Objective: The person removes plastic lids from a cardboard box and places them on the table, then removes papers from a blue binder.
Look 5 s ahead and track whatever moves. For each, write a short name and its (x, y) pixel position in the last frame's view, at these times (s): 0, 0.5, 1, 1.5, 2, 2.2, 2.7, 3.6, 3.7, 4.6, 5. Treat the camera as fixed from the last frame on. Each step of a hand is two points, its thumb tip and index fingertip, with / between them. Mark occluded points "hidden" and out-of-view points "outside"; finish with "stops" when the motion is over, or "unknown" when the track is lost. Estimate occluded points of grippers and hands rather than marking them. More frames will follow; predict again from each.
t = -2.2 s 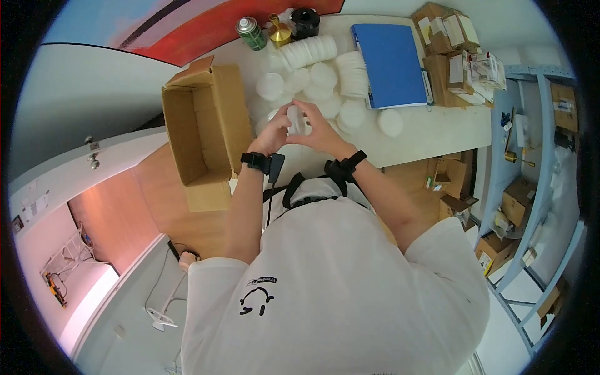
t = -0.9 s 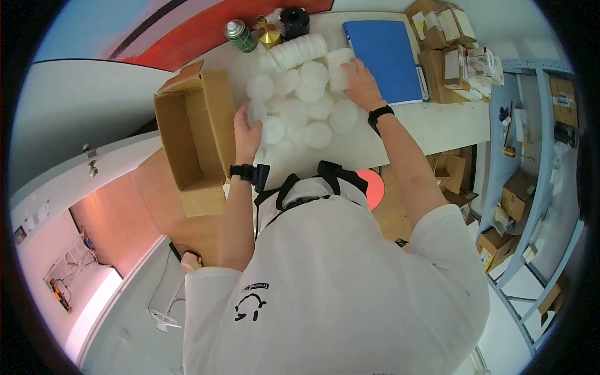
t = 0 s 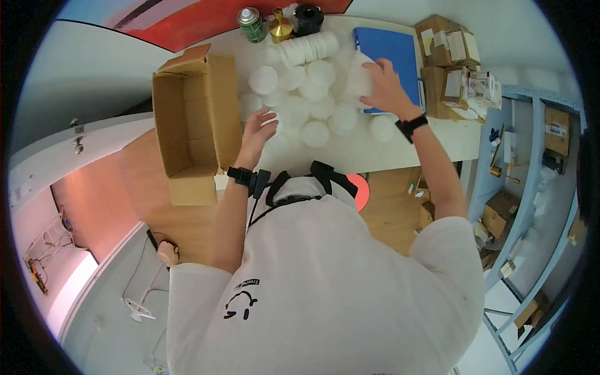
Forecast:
stack of white plastic lids: (358, 78) (286, 134) (294, 147) (297, 139) (291, 143) (297, 141) (297, 143) (289, 138) (288, 140) (276, 153) (275, 150)
translucent plastic lid: hidden hidden (321, 125) (341, 109) (337, 105) hidden hidden hidden hidden hidden hidden
left hand: (272, 123)/(268, 109) (290, 132)/(288, 109) (296, 149)/(293, 121) (300, 141)/(291, 111) (291, 139)/(287, 112) (296, 136)/(289, 111) (303, 139)/(297, 111) (286, 124)/(284, 108) (285, 126)/(280, 107) (274, 131)/(281, 127) (270, 129)/(276, 124)
right hand: (364, 98)/(366, 64) (306, 128)/(315, 112) (322, 108)/(314, 113) (338, 100)/(339, 96) (356, 93)/(329, 97) (328, 110)/(313, 115) (308, 118)/(308, 110) (307, 111)/(304, 109) (305, 114)/(303, 110) (280, 132)/(278, 122) (287, 115)/(281, 106)

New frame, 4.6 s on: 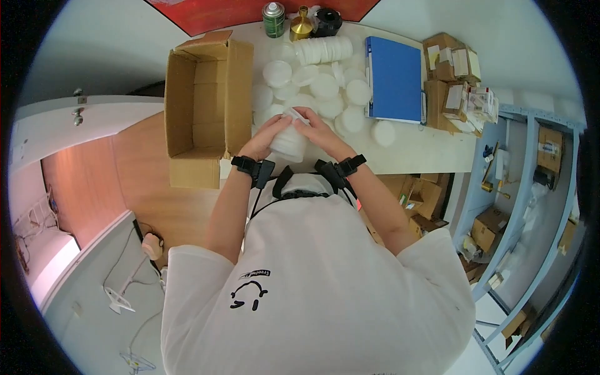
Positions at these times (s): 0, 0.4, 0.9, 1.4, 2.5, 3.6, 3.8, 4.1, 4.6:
stack of white plastic lids: (290, 140) (289, 136) (286, 135) (285, 131) (285, 127) (286, 126) (281, 123) (283, 122) (277, 116)
left hand: (289, 118)/(294, 118) (285, 116)/(289, 114) (278, 111)/(286, 113) (278, 110)/(283, 107) (283, 107)/(280, 108) (277, 107)/(284, 109) (267, 99)/(281, 104) (271, 99)/(283, 103) (257, 93)/(275, 98)
right hand: (295, 120)/(292, 112) (304, 105)/(296, 97) (300, 103)/(290, 107) (288, 107)/(295, 97) (293, 110)/(293, 104) (296, 92)/(298, 90) (289, 91)/(303, 85) (291, 93)/(294, 85) (293, 96)/(290, 94)

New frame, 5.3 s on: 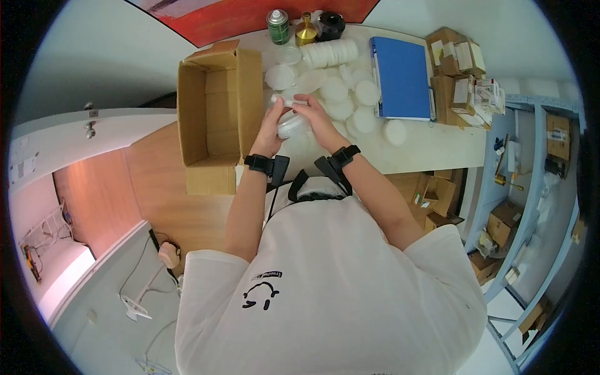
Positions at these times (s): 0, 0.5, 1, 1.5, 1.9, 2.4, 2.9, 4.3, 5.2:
stack of white plastic lids: (292, 123) (293, 121) (296, 116) (310, 119) (322, 121) (325, 120) (321, 115) (315, 119) hidden
translucent plastic lid: hidden hidden (311, 110) (337, 105) hidden hidden hidden hidden hidden
left hand: (276, 98)/(290, 101) (279, 96)/(285, 100) (293, 108)/(277, 102) (303, 105)/(308, 104) (330, 109)/(320, 102) (331, 105)/(326, 105) (325, 99)/(317, 102) (311, 95)/(318, 105) (287, 89)/(281, 87)
right hand: (295, 104)/(295, 98) (306, 95)/(302, 99) (313, 98)/(306, 106) (352, 101)/(333, 103) (332, 120)/(335, 112) (349, 112)/(337, 113) (339, 111)/(345, 101) (333, 116)/(333, 109) (340, 61)/(336, 45)

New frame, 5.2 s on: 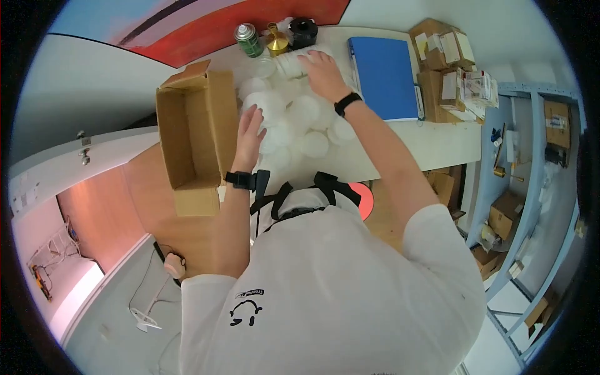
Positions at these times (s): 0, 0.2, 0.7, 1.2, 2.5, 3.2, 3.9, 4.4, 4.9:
long stack of white plastic lids: (302, 62) (297, 65) (301, 62) (270, 108) (270, 129) (252, 122) (259, 127) (265, 124) (265, 122)
translucent plastic lid: hidden hidden hidden hidden (281, 121) (282, 93) hidden hidden hidden
left hand: (255, 110)/(253, 105) (249, 129)/(250, 123) (250, 134)/(251, 127) (273, 109)/(257, 91) (266, 131)/(272, 117) (247, 118)/(250, 106) (248, 116)/(265, 112) (255, 112)/(266, 111) (249, 110)/(266, 105)
right hand: (312, 71)/(305, 54) (297, 66)/(277, 59) (304, 66)/(276, 58) (290, 117)/(260, 105) (274, 143)/(275, 104) (278, 85)/(283, 73) (277, 105)/(275, 89) (268, 119)/(270, 97) (276, 107)/(281, 90)

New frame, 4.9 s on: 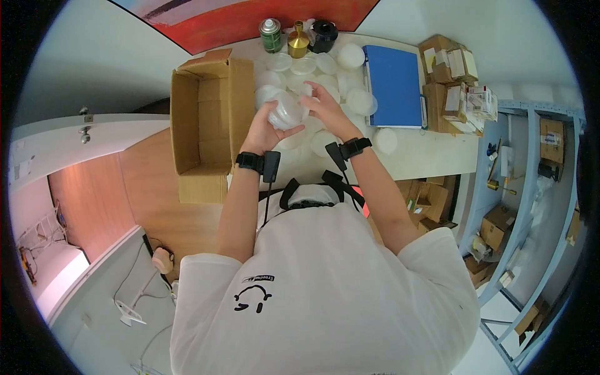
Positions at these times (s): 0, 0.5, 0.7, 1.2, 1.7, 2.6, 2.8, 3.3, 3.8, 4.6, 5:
small stack of translucent plastic lids: hidden hidden hidden hidden hidden (290, 135) (288, 132) (304, 128) (291, 123) (277, 129) (288, 132)
left hand: (273, 98)/(288, 97) (289, 102)/(291, 98) (281, 94)/(293, 97) (280, 92)/(295, 98) (270, 93)/(290, 103) (278, 87)/(283, 95) (289, 138)/(271, 121) (288, 127)/(277, 116) (290, 124)/(285, 108) (276, 114)/(277, 113) (286, 116)/(288, 113)
right hand: (301, 99)/(303, 84) (295, 107)/(300, 85) (307, 92)/(302, 85) (289, 121)/(294, 89) (286, 124)/(299, 88) (315, 89)/(309, 88) (297, 132)/(305, 109) (303, 131)/(308, 113) (311, 111)/(308, 106) (315, 92)/(322, 84) (290, 142)/(292, 106)

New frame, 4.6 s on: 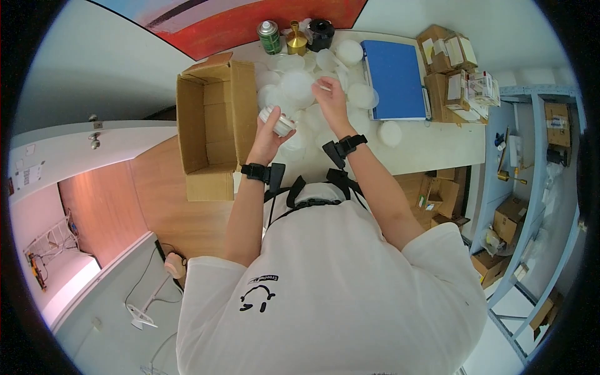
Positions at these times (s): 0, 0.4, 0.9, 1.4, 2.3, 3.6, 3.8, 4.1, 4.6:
short stack of white plastic lids: (350, 53) (350, 53) (350, 53) (350, 53) (350, 53) (344, 45) (356, 47) (314, 102) (292, 120)
small stack of translucent plastic lids: (277, 122) (286, 124) (296, 122) (301, 121) hidden hidden hidden hidden hidden
translucent plastic lid: hidden hidden hidden hidden hidden hidden hidden (324, 102) (342, 86)
left hand: (276, 109)/(278, 109) (285, 110)/(289, 108) (283, 105)/(297, 109) (289, 105)/(302, 106) (307, 105)/(288, 87) (287, 152)/(280, 145) (298, 137)/(292, 126) (324, 105)/(312, 89) (294, 107)/(297, 104)
right hand: (313, 86)/(320, 79) (291, 135)/(291, 101) (292, 144)/(292, 104) (300, 136)/(301, 99) (311, 108)/(326, 73) (347, 60)/(344, 36) (355, 60)/(365, 33) (318, 122)/(319, 89) (328, 98)/(344, 70)

